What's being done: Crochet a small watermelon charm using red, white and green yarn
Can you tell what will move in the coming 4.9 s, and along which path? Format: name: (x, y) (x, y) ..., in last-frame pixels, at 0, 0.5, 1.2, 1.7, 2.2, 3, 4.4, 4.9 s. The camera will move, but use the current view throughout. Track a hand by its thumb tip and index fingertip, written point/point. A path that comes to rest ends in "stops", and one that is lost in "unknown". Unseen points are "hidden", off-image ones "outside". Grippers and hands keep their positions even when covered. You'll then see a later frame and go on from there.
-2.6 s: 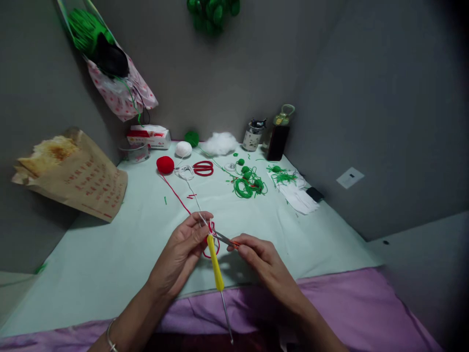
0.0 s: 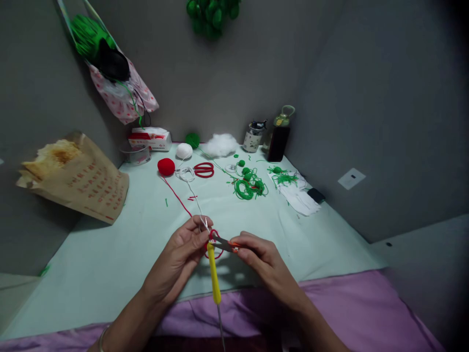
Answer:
yellow-handled crochet hook: (215, 277) (204, 277) (220, 271) (253, 240) (257, 240) (302, 226) (269, 251) (266, 249)
orange thread snips: (231, 245) (222, 240) (260, 224) stops
small red and white crochet piece: (211, 239) (203, 238) (212, 239) (218, 240) (224, 239) (315, 234) (233, 240) (230, 238)
loose white yarn: (186, 175) (186, 175) (186, 175) (186, 175) (186, 175) hidden (172, 203) (171, 204)
left hand: (214, 229)/(211, 225) (209, 229)/(207, 222) (211, 224)/(211, 217) (218, 235)/(215, 213) (228, 235)/(222, 210) unknown
right hand: (234, 246)/(224, 251) (226, 239)/(222, 249) (222, 250)/(207, 231) (225, 232)/(214, 232) (226, 236)/(230, 235) (304, 226)/(312, 225) (238, 238)/(240, 240) (236, 239)/(237, 239)

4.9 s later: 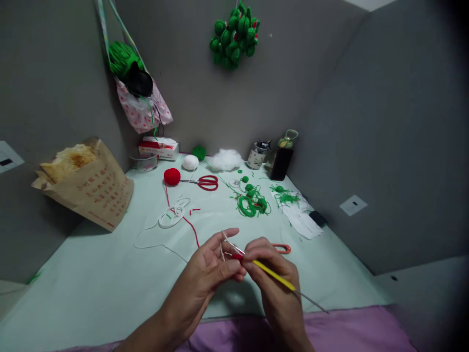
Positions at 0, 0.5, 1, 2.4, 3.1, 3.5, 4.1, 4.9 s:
yellow-handled crochet hook: (276, 276) (289, 271) (288, 268) (277, 331) (291, 298) (293, 263) (299, 312) (300, 276)
left hand: (244, 253)/(240, 229) (245, 252)/(235, 226) (245, 253)/(236, 225) (249, 262)/(234, 227) (243, 252)/(241, 234) (249, 262)/(243, 234) (246, 263)/(237, 234) (238, 252)/(241, 239)
right hand: (244, 261)/(245, 262) (258, 263)/(252, 263) (258, 259)/(251, 257) (251, 280)/(239, 272) (259, 269)/(247, 263) (262, 256)/(253, 257) (256, 281)/(244, 271) (261, 264)/(250, 260)

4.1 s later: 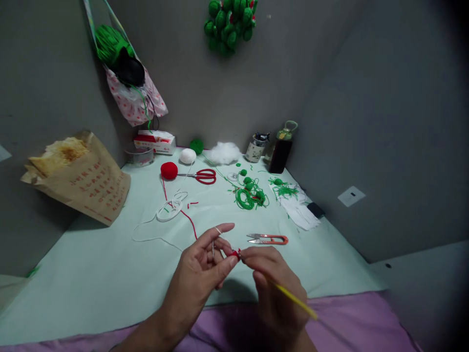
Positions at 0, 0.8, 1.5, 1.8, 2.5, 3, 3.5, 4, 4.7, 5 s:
yellow-handled crochet hook: (293, 299) (295, 265) (293, 258) (296, 277) (282, 265) (283, 255) (287, 246) (297, 310) (257, 303) (281, 261)
small red and white crochet piece: (235, 255) (225, 249) (231, 254) (230, 254) (235, 256) (232, 254) (235, 257) (235, 255) (230, 254) (236, 256)
left hand: (242, 253)/(233, 226) (234, 243)/(237, 230) (237, 247)/(235, 227) (236, 248)/(231, 223) (242, 251)/(239, 230) (237, 246)/(237, 229) (236, 248)/(237, 231) (244, 254)/(237, 227) (241, 249)/(238, 227) (240, 246)/(239, 227)
right hand: (252, 271)/(239, 261) (257, 254)/(246, 251) (264, 255)/(250, 256) (262, 265)/(247, 262) (251, 251)/(239, 252) (256, 247)/(247, 250) (267, 245)/(252, 250) (255, 274)/(242, 265) (246, 262)/(236, 256) (257, 250)/(247, 252)

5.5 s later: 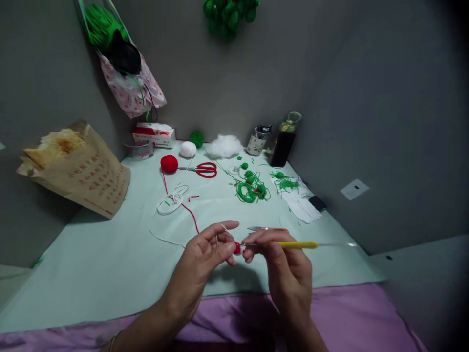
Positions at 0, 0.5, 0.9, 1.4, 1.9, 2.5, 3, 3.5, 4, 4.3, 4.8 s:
yellow-handled crochet hook: (295, 244) (288, 280) (268, 286) (286, 242) (295, 268) (305, 269) (296, 272) (282, 275) (284, 238) (278, 299) (283, 273)
left hand: (238, 239)/(238, 224) (239, 243)/(242, 224) (242, 242)/(239, 221) (244, 245)/(244, 227) (237, 241)/(235, 224) (242, 244)/(238, 224) (237, 242)/(239, 223) (238, 239)/(240, 225) (240, 244)/(240, 225) (241, 246)/(235, 220) (244, 246)/(239, 222)
right hand: (269, 242)/(255, 243) (255, 255)/(242, 248) (246, 254)/(237, 244) (259, 237)/(250, 238) (259, 257)/(246, 253) (269, 257)/(253, 255) (257, 254)/(243, 250) (252, 251)/(241, 244) (266, 238)/(254, 242) (248, 264)/(234, 253) (246, 253)/(236, 246)

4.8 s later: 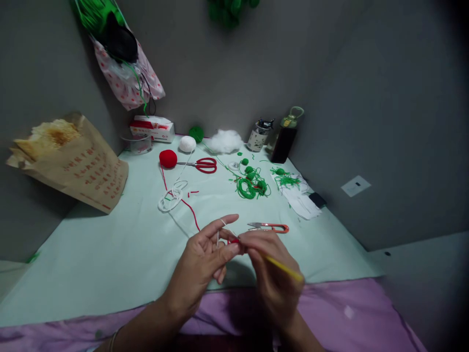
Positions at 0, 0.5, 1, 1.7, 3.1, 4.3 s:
yellow-handled crochet hook: (284, 269) (285, 244) (293, 283) (259, 285) (258, 288) (297, 254)
loose white yarn: (172, 198) (172, 198) (172, 198) (173, 200) (173, 204) (176, 207)
left hand: (245, 242)/(239, 217) (244, 240)/(243, 223) (242, 241)/(237, 218) (241, 237)/(242, 220) (242, 238)/(240, 219) (237, 235)/(238, 219)
right hand: (247, 249)/(236, 242) (257, 237)/(246, 239) (255, 256)/(240, 250) (246, 249)/(237, 240) (246, 253)/(235, 242) (261, 245)/(246, 242)

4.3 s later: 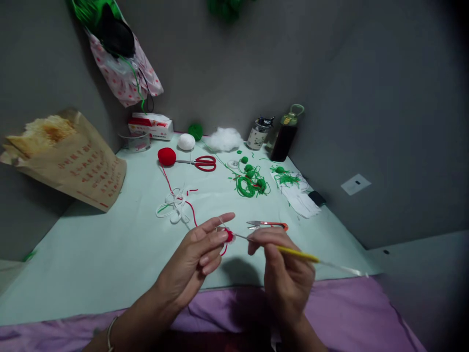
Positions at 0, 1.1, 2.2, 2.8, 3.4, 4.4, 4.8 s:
yellow-handled crochet hook: (297, 253) (297, 260) (287, 246) (299, 256) (300, 253) (292, 237) (262, 288)
small red and white crochet piece: (228, 236) (233, 242) (236, 243) (234, 240) (231, 238) (235, 245) (233, 239)
loose white yarn: (174, 205) (176, 209) (178, 213) (179, 212) (194, 215) stops
right hand: (260, 243)/(246, 240) (263, 247)/(248, 243) (260, 238)/(251, 240) (266, 246)/(254, 243) (264, 243)/(250, 241) (270, 237)/(255, 239) (247, 255)/(234, 246)

